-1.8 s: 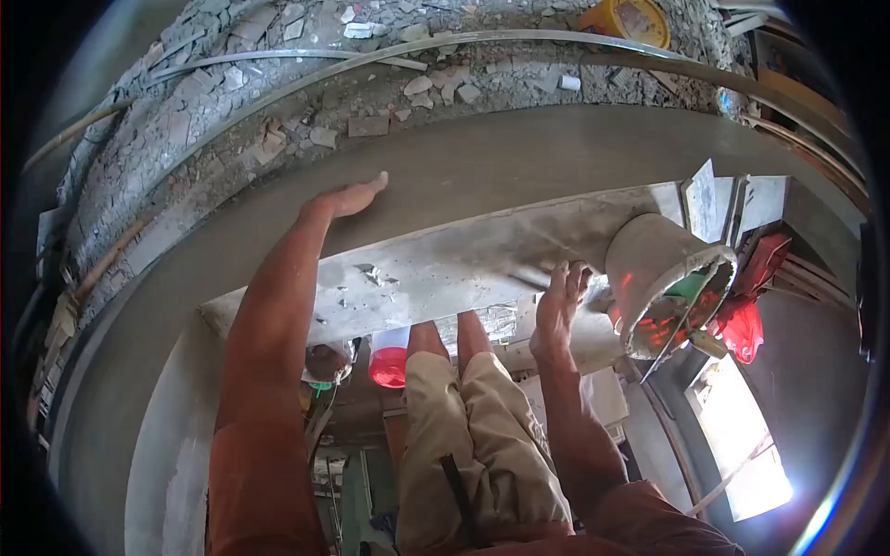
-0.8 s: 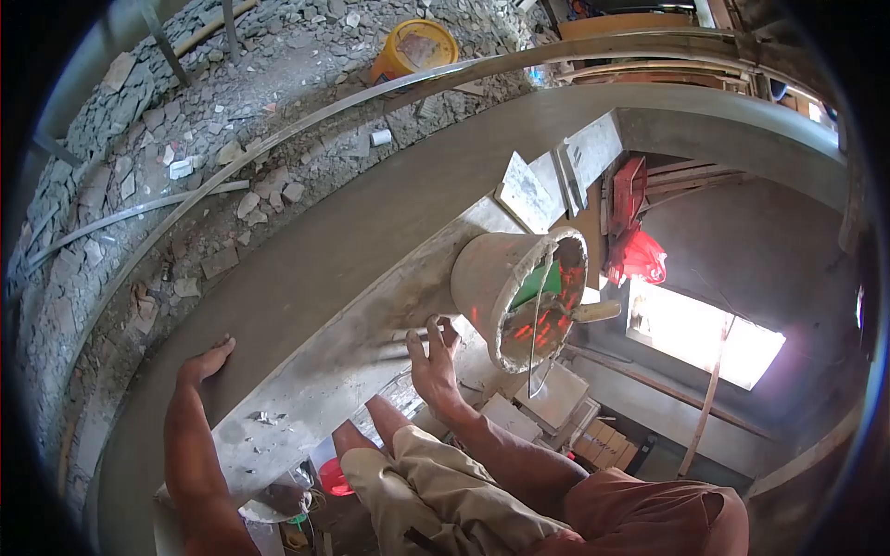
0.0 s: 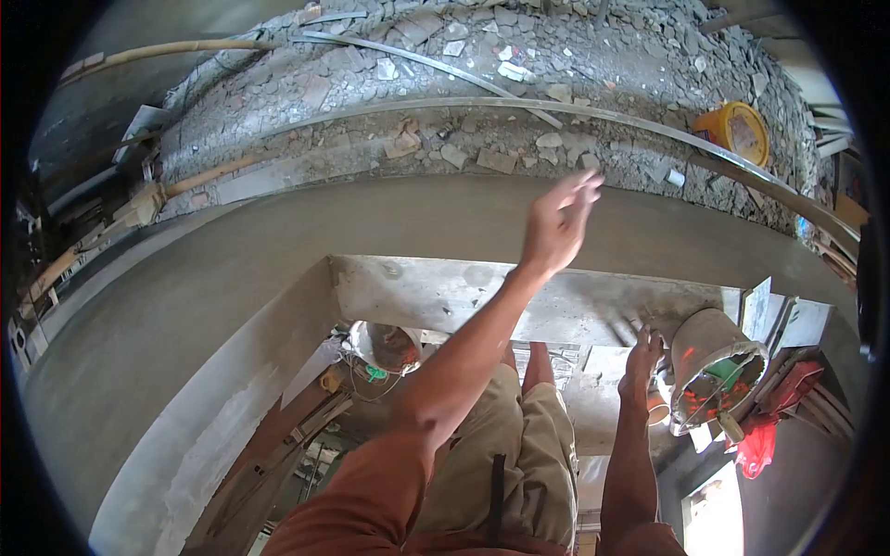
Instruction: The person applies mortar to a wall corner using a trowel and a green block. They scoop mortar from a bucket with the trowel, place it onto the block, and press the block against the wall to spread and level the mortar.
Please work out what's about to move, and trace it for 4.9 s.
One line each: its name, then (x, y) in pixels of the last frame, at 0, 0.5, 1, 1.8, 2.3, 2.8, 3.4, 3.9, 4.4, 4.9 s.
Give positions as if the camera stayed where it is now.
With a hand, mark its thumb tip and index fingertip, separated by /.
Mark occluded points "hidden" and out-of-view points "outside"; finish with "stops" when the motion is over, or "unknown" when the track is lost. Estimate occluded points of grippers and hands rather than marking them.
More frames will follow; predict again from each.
left hand: (594, 197)/(596, 174) (464, 396)/(463, 386) (489, 415)/(478, 403) (469, 400)/(461, 387) (519, 392)/(502, 377) unknown
right hand: (645, 326)/(655, 331) (589, 377)/(603, 366) (548, 446)/(540, 441) (541, 455)/(536, 446) (551, 439)/(542, 434) (574, 430)/(568, 421) (587, 455)/(586, 446) (591, 450)/(587, 443) (614, 446)/(611, 439) (615, 453)/(607, 446)

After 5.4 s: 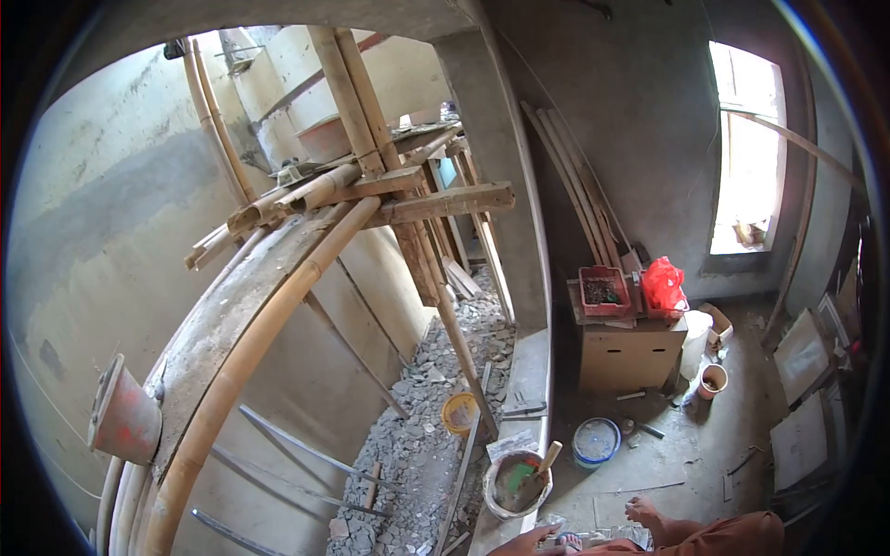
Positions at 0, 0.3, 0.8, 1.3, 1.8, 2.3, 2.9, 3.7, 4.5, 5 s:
wooden-handled trowel: (540, 471) (540, 471) (540, 471) (540, 471) (538, 472) (529, 489) (511, 511) (501, 510) (513, 499) (510, 498)
left hand: (558, 548)/(555, 524) outside/(576, 525) (559, 550)/(558, 519) (509, 541)/(499, 535) (509, 530)/(501, 530) (527, 504)/(539, 508) (519, 518)/(521, 521) (510, 515)/(514, 512) (527, 517)/(512, 506) (515, 520)/(508, 506)
right hand: (627, 505)/(626, 513) (626, 513)/(625, 517) (622, 521)/(624, 522) (591, 504)/(593, 503) (544, 465)/(540, 457) (544, 499)/(543, 494) (534, 475)/(521, 465) (533, 475)/(526, 459) (542, 475)/(525, 487) (545, 463)/(528, 470)

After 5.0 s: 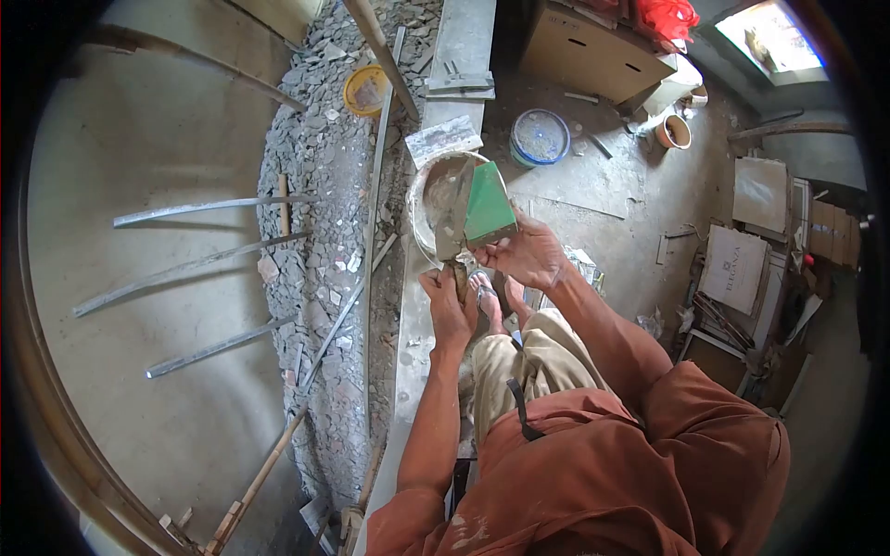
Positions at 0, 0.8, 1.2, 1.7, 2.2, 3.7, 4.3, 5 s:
wooden-handled trowel: (455, 247) (448, 220) (447, 227) (430, 224) (428, 230) (434, 252) (444, 233) (405, 247)
green block: (488, 204) (523, 186) (495, 190) (496, 195) (489, 205) (503, 171) (473, 157) (473, 211)
left hand: (465, 284)/(453, 264) (462, 264)/(440, 237) (455, 273)/(440, 244) (448, 275)/(424, 253) (451, 277)/(425, 252) (455, 299)/(427, 278) (454, 280)/(432, 254) (425, 287)/(402, 267)
right hand: (516, 200)/(484, 206) (555, 184)/(524, 185) (513, 192)/(494, 177) (530, 203)/(503, 181) (507, 240)/(487, 188) (527, 179)/(513, 159) (485, 164)/(467, 143) (478, 214)/(474, 190)

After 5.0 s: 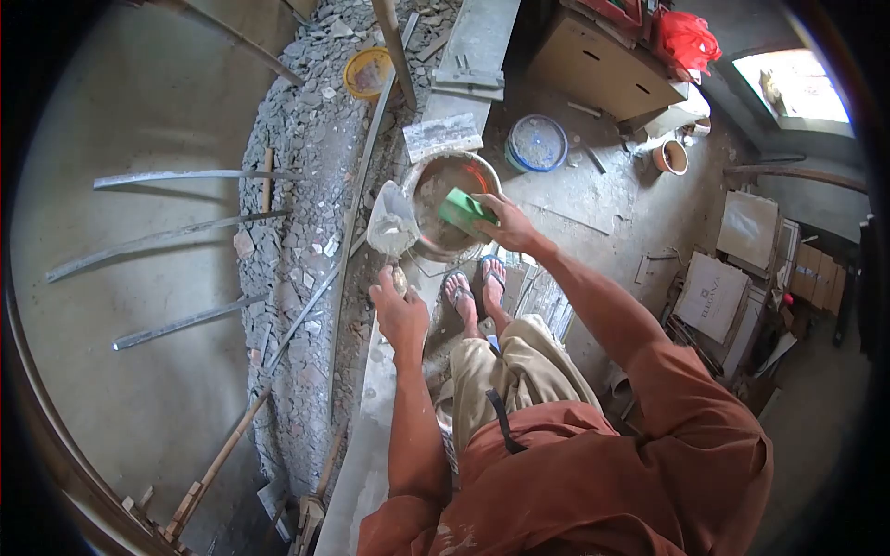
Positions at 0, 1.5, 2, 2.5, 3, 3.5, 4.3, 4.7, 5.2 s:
wooden-handled trowel: (394, 245) (390, 293) (392, 304) (411, 317) (408, 314) (405, 311) (505, 308) (491, 270) (466, 246)
flat mortar-stained rectangular board: (442, 136) (442, 136) (449, 117) (491, 82) (540, 203) (564, 290) (547, 321) stops
left hand: (410, 290)/(388, 266) (418, 323)/(398, 314) (418, 331)/(401, 322) (435, 340)/(418, 330) unknown
right hand: (474, 219)/(472, 193) (484, 137)/(490, 146) (493, 122)/(493, 121) (509, 91)/(514, 91) unknown

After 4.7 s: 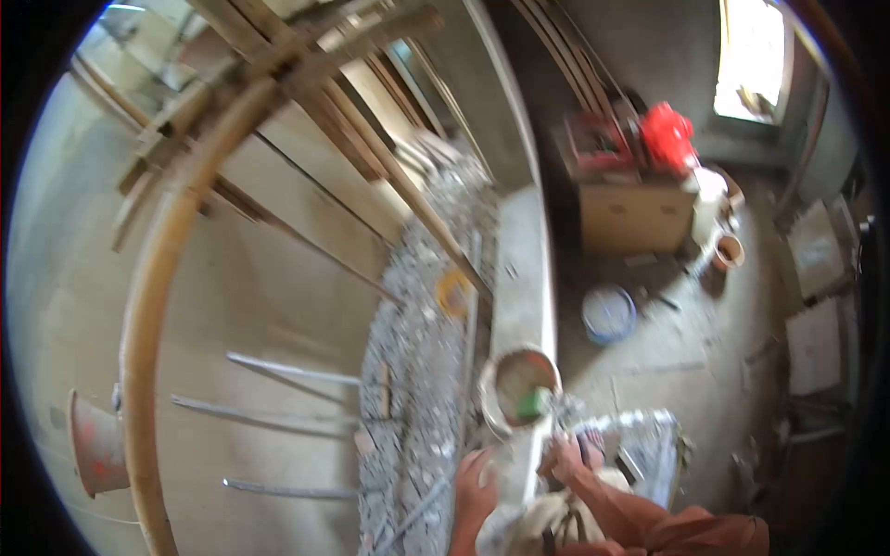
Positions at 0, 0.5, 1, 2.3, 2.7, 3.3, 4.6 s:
mortar-caked bucket: (520, 391) (520, 391) (519, 384) (646, 399) (629, 385) (610, 362) (509, 240)
wooden-handled trowel: (560, 431) (546, 420) (554, 393) (693, 368) (694, 377) (663, 327) (530, 171)
green block: (534, 403) (534, 403) hidden (662, 420) (632, 398) (613, 363) (489, 200)
left hand: (493, 470)/(490, 453) (168, 442)/(148, 426) (128, 401)/(120, 397) (124, 335)/(122, 339) (138, 326)/(134, 337) (145, 248)/(153, 258) (147, 268)/(166, 288)
right hand: (552, 433)/(554, 437) (536, 417)/(531, 418) (547, 381)/(534, 380) (684, 365)/(678, 372) (681, 374)/(676, 377) (658, 314)/(659, 326) (521, 182)/(524, 188)

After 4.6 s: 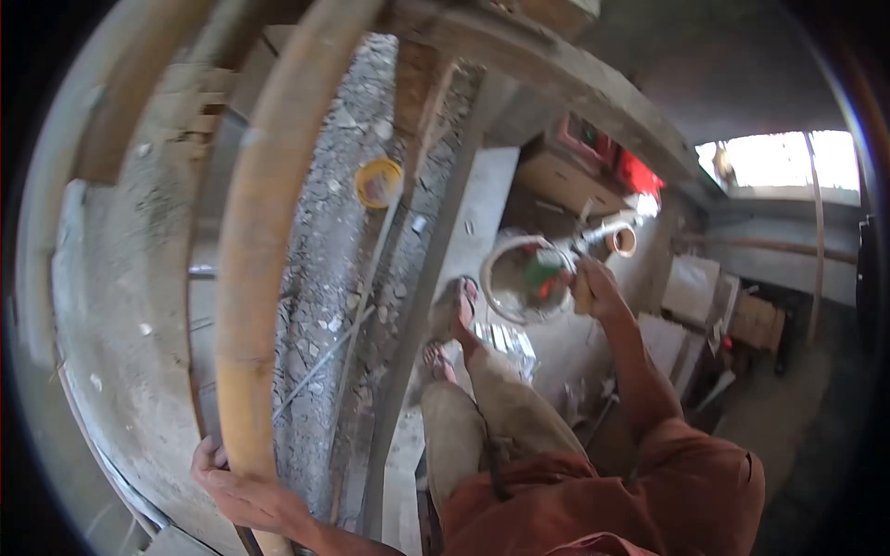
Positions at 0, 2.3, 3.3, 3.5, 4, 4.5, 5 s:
mortar-caked bucket: (527, 279) (500, 184) stops
wooden-handled trowel: (585, 264) (564, 198) (454, 176) (458, 178) (485, 186) (500, 196) (490, 190)
green block: (544, 267) (512, 182) (512, 182) (512, 182) (548, 180) stops
left hand: (207, 474)/(211, 441) (348, 229)/(333, 212) (461, 197)/(457, 193) (465, 196)/(461, 192) (489, 189)/(481, 195) (505, 207)/(502, 210) (497, 191)/(492, 198)
right hand: (575, 267)/(573, 271) (559, 201)/(560, 207) (516, 183)/(506, 176) (524, 181)/(516, 175) (553, 188)/(556, 182) stops

